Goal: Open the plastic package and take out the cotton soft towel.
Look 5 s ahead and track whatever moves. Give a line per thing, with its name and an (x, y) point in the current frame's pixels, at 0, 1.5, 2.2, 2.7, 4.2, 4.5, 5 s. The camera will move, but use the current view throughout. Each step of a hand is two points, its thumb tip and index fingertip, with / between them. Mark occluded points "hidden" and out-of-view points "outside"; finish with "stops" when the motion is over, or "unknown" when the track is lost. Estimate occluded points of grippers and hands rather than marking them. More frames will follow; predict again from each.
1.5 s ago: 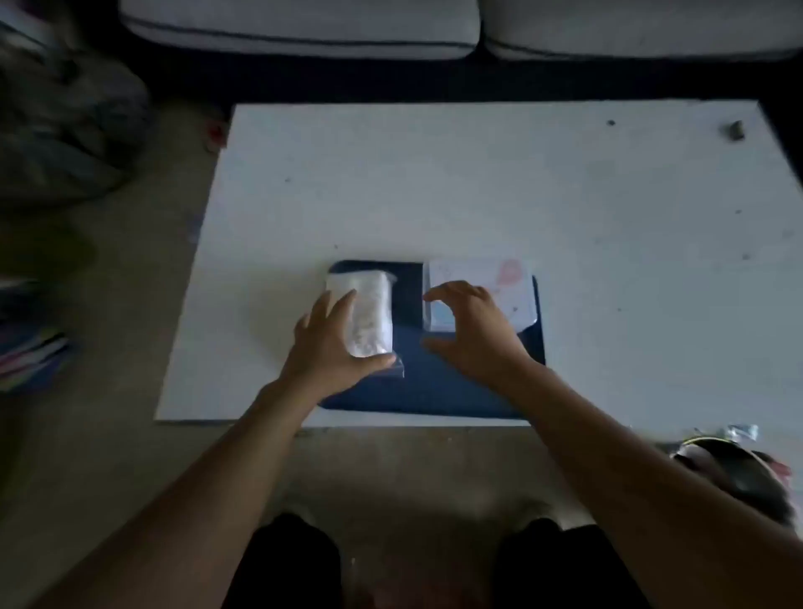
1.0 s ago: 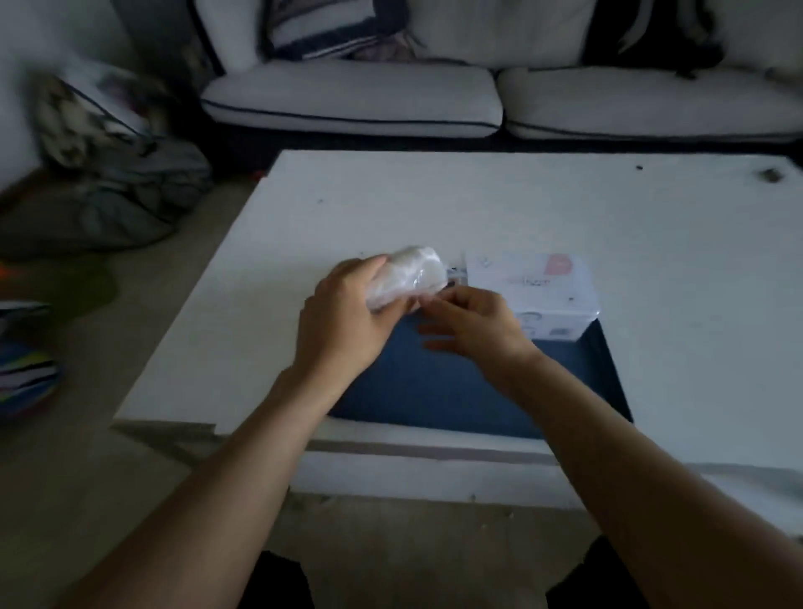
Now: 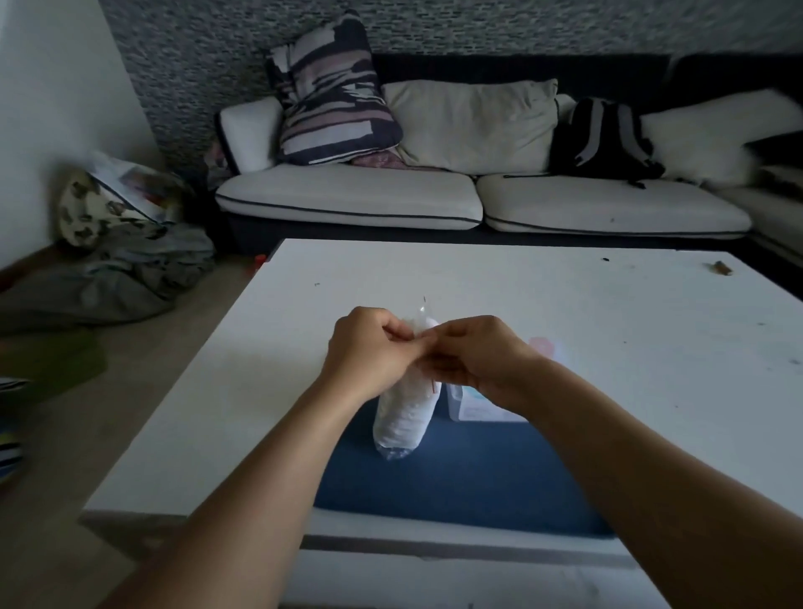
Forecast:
clear plastic package of cotton towels: (406, 399) (410, 371) (409, 398) (413, 397) (393, 384) (396, 383) (400, 387)
translucent storage box with hinged lid: (507, 387) (507, 387) (507, 388) (512, 421) stops
stack of white cotton towels: hidden hidden hidden hidden (417, 417) (418, 419) (452, 348)
left hand: (444, 334)/(416, 338) (383, 364)/(389, 354) (421, 440)/(433, 367) (422, 445)/(428, 352) (387, 407)/(378, 378) (390, 403)/(377, 374) (414, 396)/(391, 352)
right hand: (430, 345)/(419, 349) (469, 387)/(475, 328) (507, 396)/(492, 363) (546, 279)/(568, 261) (414, 422)/(418, 400) (421, 424)/(413, 401) (454, 355)/(450, 343)

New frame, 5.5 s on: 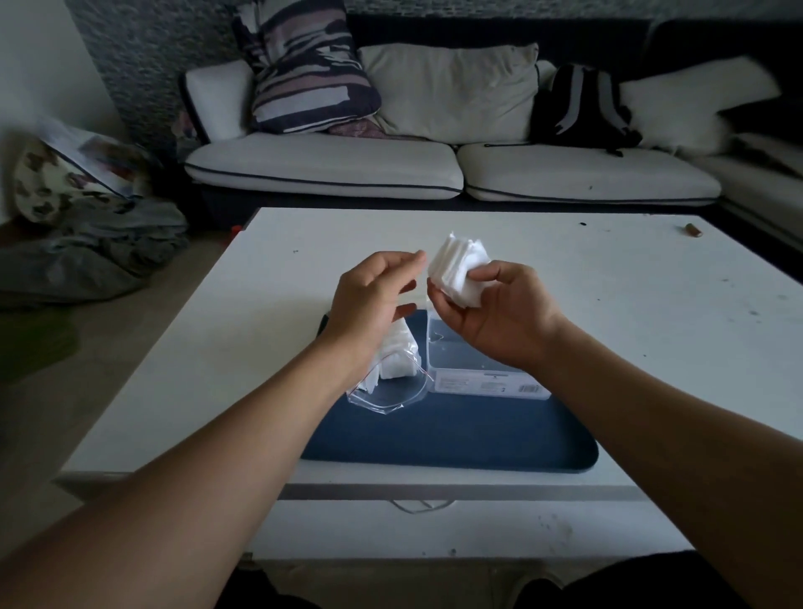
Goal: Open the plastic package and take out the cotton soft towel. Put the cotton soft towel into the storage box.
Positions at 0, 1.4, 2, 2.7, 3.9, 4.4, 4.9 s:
clear plastic package of cotton towels: (391, 349) (391, 349) (391, 349) (391, 349) (376, 341) (361, 325) (357, 324)
stack of white cotton towels: (459, 269) (448, 285) (447, 302) (523, 337) (525, 345) stops
left hand: (423, 255)/(422, 262) (434, 293)/(428, 282) (431, 270)/(452, 284) (472, 381)/(472, 385) (377, 413)/(356, 337) (331, 333)/(335, 318) (331, 329)/(338, 313)
right hand: (467, 279)/(433, 269) (442, 307)/(439, 286) (429, 325)/(436, 318) (512, 335)/(546, 326) (402, 405)/(398, 409) (412, 325)/(394, 298) (399, 332)/(383, 300)

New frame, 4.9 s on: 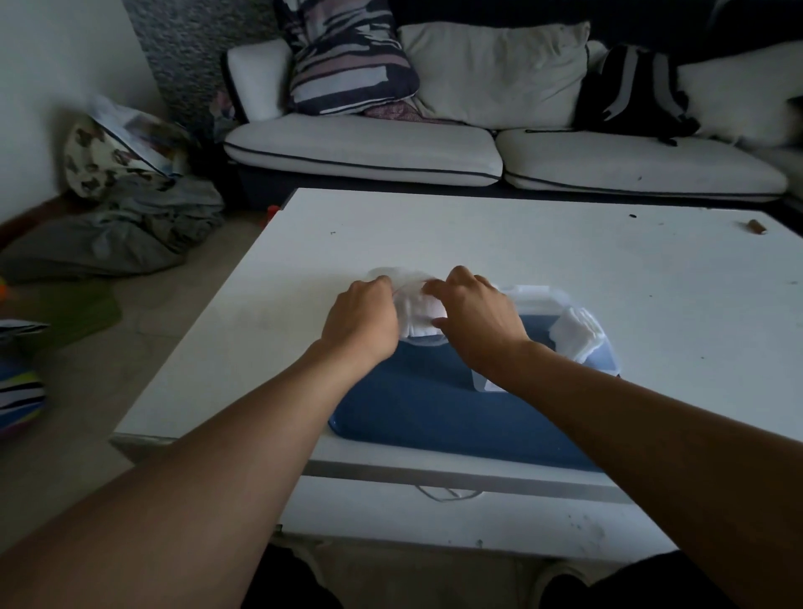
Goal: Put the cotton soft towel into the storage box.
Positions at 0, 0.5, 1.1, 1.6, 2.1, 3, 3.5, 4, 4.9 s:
clear plastic package of cotton towels: (412, 305) (410, 315) (446, 315) (446, 315) (446, 315) (446, 315) (435, 320) (403, 300) (400, 302)
stack of white cotton towels: hidden (425, 341) (464, 278) (530, 286) (562, 315) (569, 334) stops
left hand: (375, 310)/(382, 294) (398, 329)/(381, 301) (431, 222)/(451, 257) (490, 241)/(485, 260) (519, 372)/(516, 350) (507, 379)/(505, 362) (420, 375)/(401, 302) (373, 290)/(379, 299) (388, 275)/(396, 281)
right hand: (443, 317)/(429, 284) (432, 342)/(425, 324) (461, 289)/(443, 279) (503, 283)/(521, 287) (540, 307)/(582, 308) (521, 311)/(529, 316) (447, 354)/(438, 355) (413, 316)/(410, 282) (414, 313)/(409, 288)

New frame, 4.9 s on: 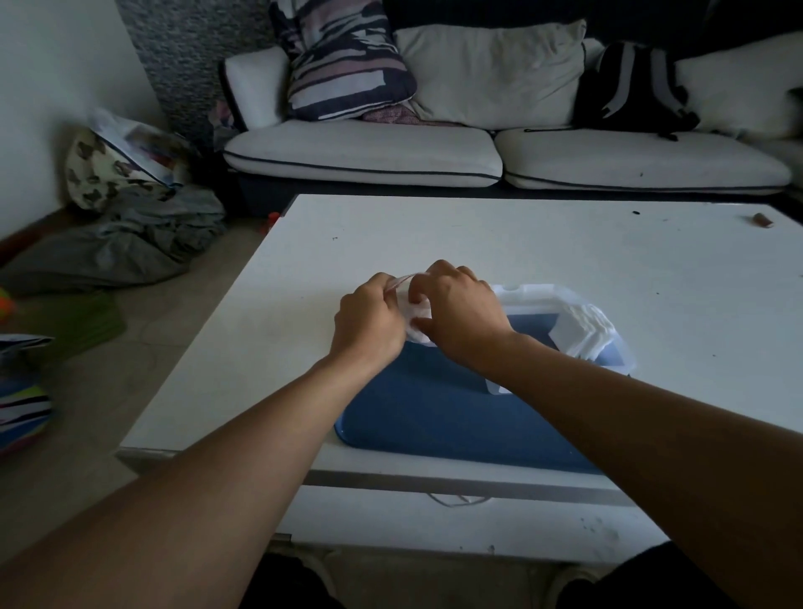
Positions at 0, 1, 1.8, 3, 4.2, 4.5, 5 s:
clear plastic package of cotton towels: (406, 309) (427, 321) (427, 321) (427, 321) (406, 312) (413, 319) (418, 329)
stack of white cotton towels: (418, 308) (476, 306) (488, 288) (557, 337) hidden hidden hidden
stack of white cotton towels: hidden hidden hidden hidden hidden (430, 321) (444, 329)
left hand: (392, 281)/(400, 287) (446, 230)/(470, 253) (434, 221)/(485, 257) (512, 380)/(506, 367) (386, 260)/(379, 280) (408, 325)/(392, 290) (405, 333)/(394, 301)
right hand: (419, 318)/(413, 293) (446, 275)/(436, 285) (477, 272)/(466, 279) (534, 308)/(571, 302) (440, 309)/(417, 285) (434, 319)/(428, 300) (439, 325)/(445, 313)

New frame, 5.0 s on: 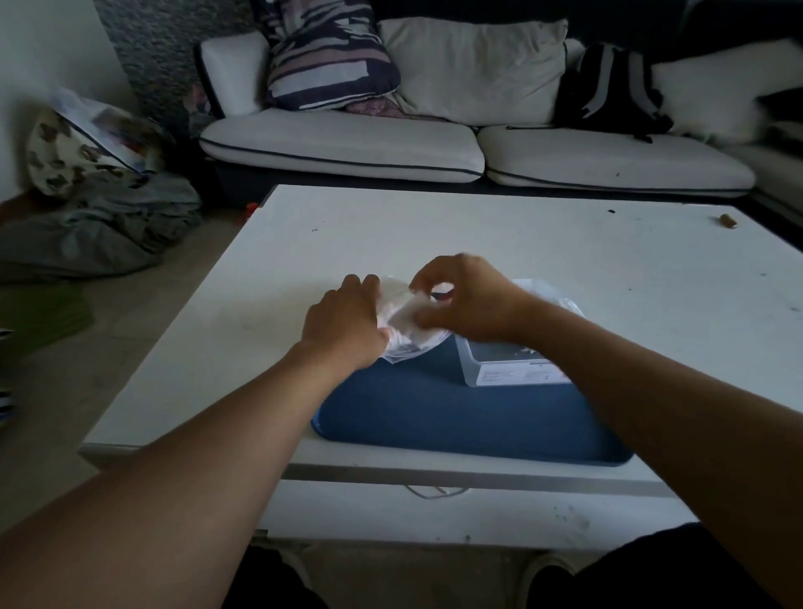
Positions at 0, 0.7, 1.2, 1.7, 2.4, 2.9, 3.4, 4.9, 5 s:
clear plastic package of cotton towels: (397, 321) (383, 317) (383, 317) (383, 317) (383, 317) (389, 324) (385, 295) (417, 331) (417, 331)
translucent storage box with hinged lid: (518, 350) (518, 350) (537, 349) stops
stack of white cotton towels: (418, 318) (469, 287) (533, 286) (529, 329) stops
stack of white cotton towels: hidden hidden hidden hidden hidden hidden hidden (468, 284) (445, 289)
left hand: (384, 326)/(373, 294) (426, 247)/(436, 254) (498, 368)/(492, 342) (484, 366)/(482, 372) (486, 370)/(482, 371) (408, 402)/(370, 342) (368, 272)/(360, 272) (405, 267)/(407, 279) (420, 234)/(435, 263)
right hand: (418, 317)/(424, 306) (427, 283)/(415, 291) (520, 290)/(535, 294) (508, 328)/(540, 309) (501, 329)/(513, 338) (416, 398)/(407, 396) (400, 298)/(392, 276) (460, 285)/(457, 284) (437, 287)/(431, 284)

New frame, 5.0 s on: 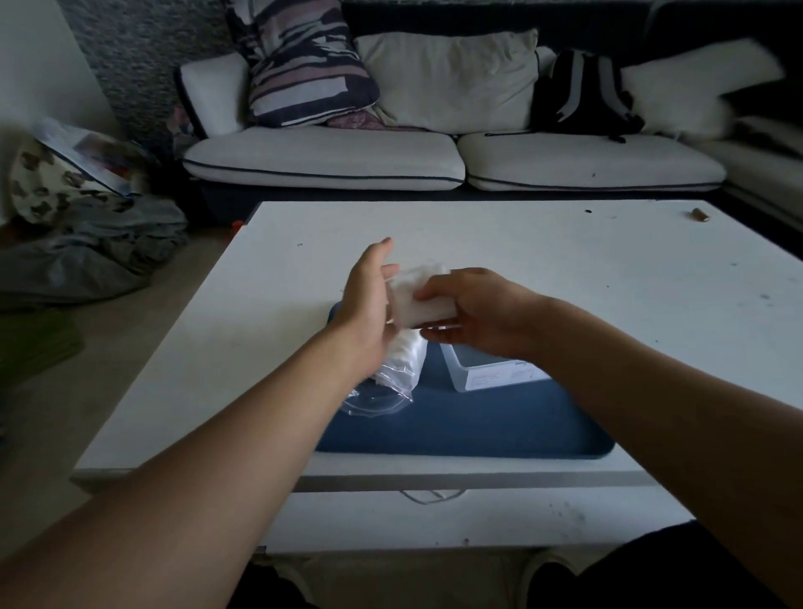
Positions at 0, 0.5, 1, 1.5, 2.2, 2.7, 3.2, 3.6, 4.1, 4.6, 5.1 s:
clear plastic package of cotton towels: (391, 359) (391, 359) (391, 359) (391, 359) (386, 334) (376, 317) (376, 334) (393, 337) (412, 331) stops
stack of white cotton towels: (420, 296) (496, 271) (486, 323) (488, 333) (494, 319) hidden hidden hidden hidden hidden hidden
stack of white cotton towels: hidden hidden hidden hidden hidden hidden (398, 336) (417, 305) (424, 294) (485, 293) (476, 324)
left hand: (395, 245)/(412, 271) (456, 255)/(453, 280) (475, 375)/(467, 373) (476, 376)/(467, 374) (363, 341)/(353, 324) (364, 282)/(362, 300) (370, 334)/(359, 316) (373, 333)/(361, 314) (391, 232)/(419, 254) (459, 302)/(440, 284) (464, 364)/(465, 366)
right hand: (414, 295)/(409, 292) (473, 268)/(496, 275) (476, 325)/(507, 309) (484, 319)/(509, 308) (398, 410)/(378, 403) (401, 324)/(375, 292) (393, 340)/(390, 330) (416, 300)/(424, 284) (411, 293)/(395, 277) (465, 292)/(476, 295) (474, 321)/(489, 322)

